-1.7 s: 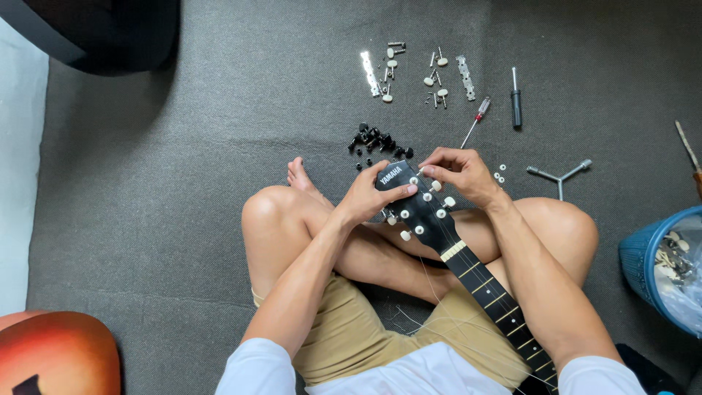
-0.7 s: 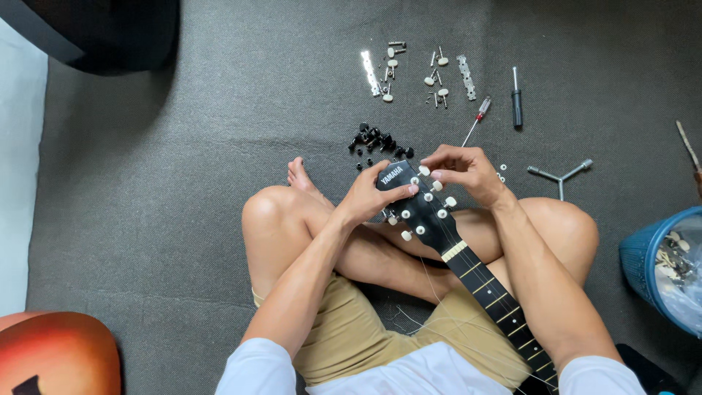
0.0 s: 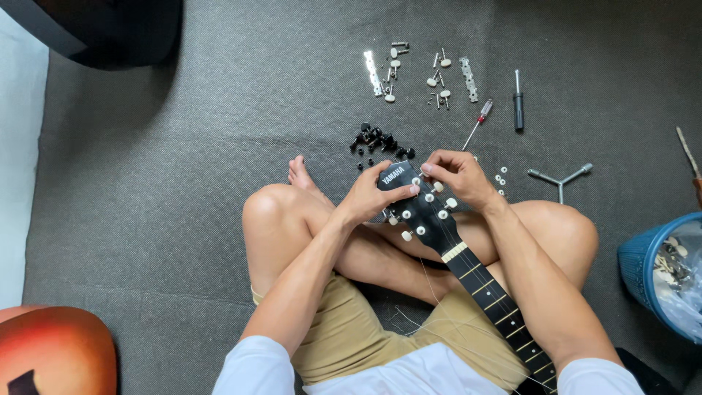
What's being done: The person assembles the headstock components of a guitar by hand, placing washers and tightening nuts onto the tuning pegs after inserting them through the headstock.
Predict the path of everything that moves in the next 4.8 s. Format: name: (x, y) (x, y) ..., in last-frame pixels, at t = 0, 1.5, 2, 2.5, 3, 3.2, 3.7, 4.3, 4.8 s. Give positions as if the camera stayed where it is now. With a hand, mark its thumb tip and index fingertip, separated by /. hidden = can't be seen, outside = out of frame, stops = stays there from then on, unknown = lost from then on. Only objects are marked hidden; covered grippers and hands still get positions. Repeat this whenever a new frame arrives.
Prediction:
right hand: (423, 167)/(423, 174) (420, 165)/(425, 182) (428, 175)/(423, 164) (426, 171)/(423, 165) (421, 162)/(426, 173) (430, 164)/(425, 160) (430, 175)/(422, 162) (425, 167)/(424, 173) (428, 170)/(424, 158)

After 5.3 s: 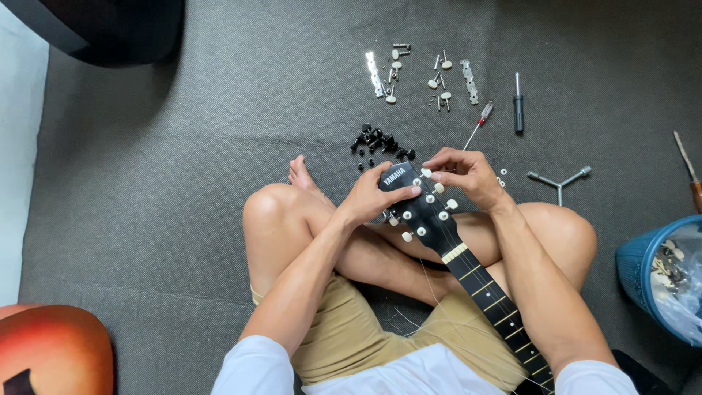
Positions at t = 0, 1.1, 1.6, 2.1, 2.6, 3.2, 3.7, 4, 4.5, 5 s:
right hand: (432, 177)/(428, 166) (432, 177)/(426, 166) (430, 177)/(423, 168) (423, 164)/(427, 179) (430, 177)/(425, 167) (424, 169)/(423, 176) (431, 175)/(426, 162) (431, 179)/(424, 166) (426, 169)/(425, 173) (434, 172)/(426, 158)

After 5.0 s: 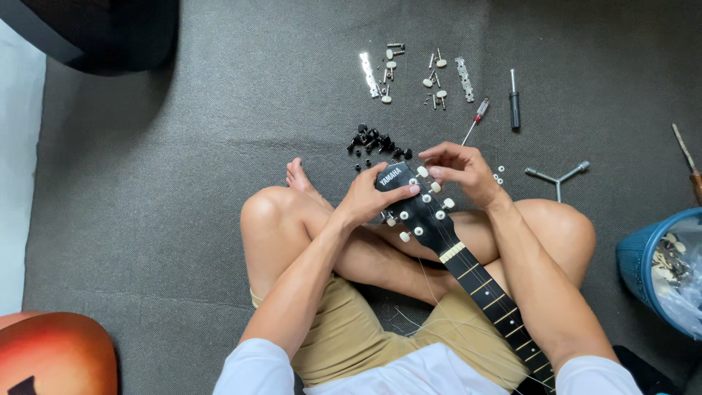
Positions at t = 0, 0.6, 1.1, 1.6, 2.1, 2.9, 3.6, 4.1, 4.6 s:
left hand: (423, 190)/(398, 186) (418, 194)/(396, 185) (418, 194)/(396, 185) (418, 193)/(396, 184) (418, 195)/(397, 185) (420, 187)/(398, 183) (413, 192)/(388, 185) (409, 192)/(395, 184) (399, 196)/(396, 183)
right hand: (429, 171)/(422, 157) (426, 176)/(419, 167) (422, 164)/(429, 177) (429, 176)/(421, 165) (423, 169)/(420, 172) (424, 169)/(417, 159) (425, 172)/(422, 174) stops

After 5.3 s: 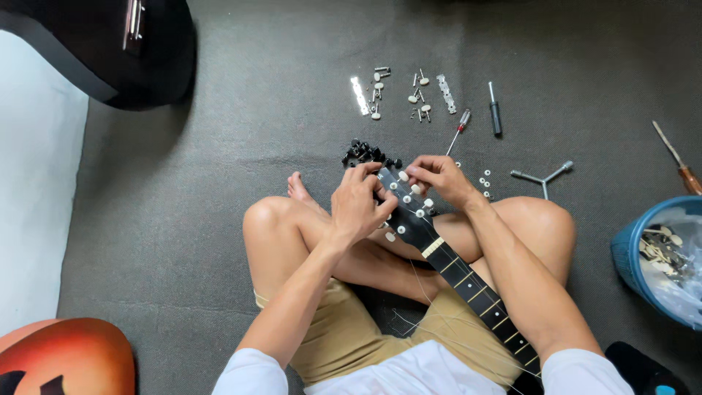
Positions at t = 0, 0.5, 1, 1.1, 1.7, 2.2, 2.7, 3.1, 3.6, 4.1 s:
left hand: (390, 195)/(377, 201) (387, 193)/(376, 200) (373, 203)/(365, 213) (379, 206)/(368, 220) (400, 200)/(397, 206) stops
right hand: (408, 170)/(405, 177) (410, 170)/(408, 177) (408, 173)/(408, 181) (410, 175)/(413, 183) (413, 184)/(424, 195) (420, 192)/(415, 185) (417, 191)/(417, 191) (414, 189)/(417, 192) (411, 186)/(424, 199) (418, 190)/(412, 187)

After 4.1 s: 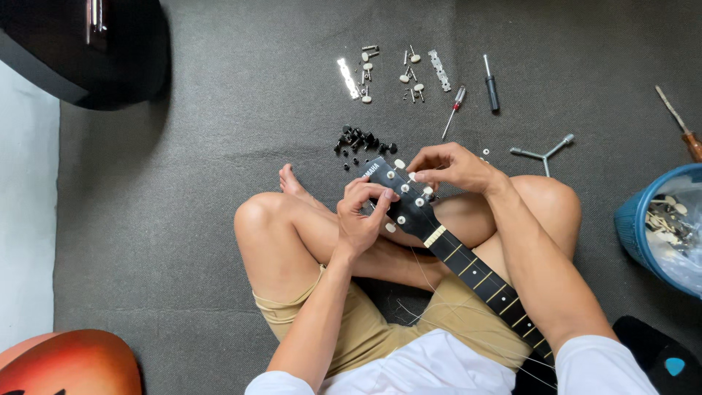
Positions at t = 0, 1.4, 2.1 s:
right hand: (414, 178)/(408, 174) (415, 188)/(410, 177) (408, 172)/(420, 186)

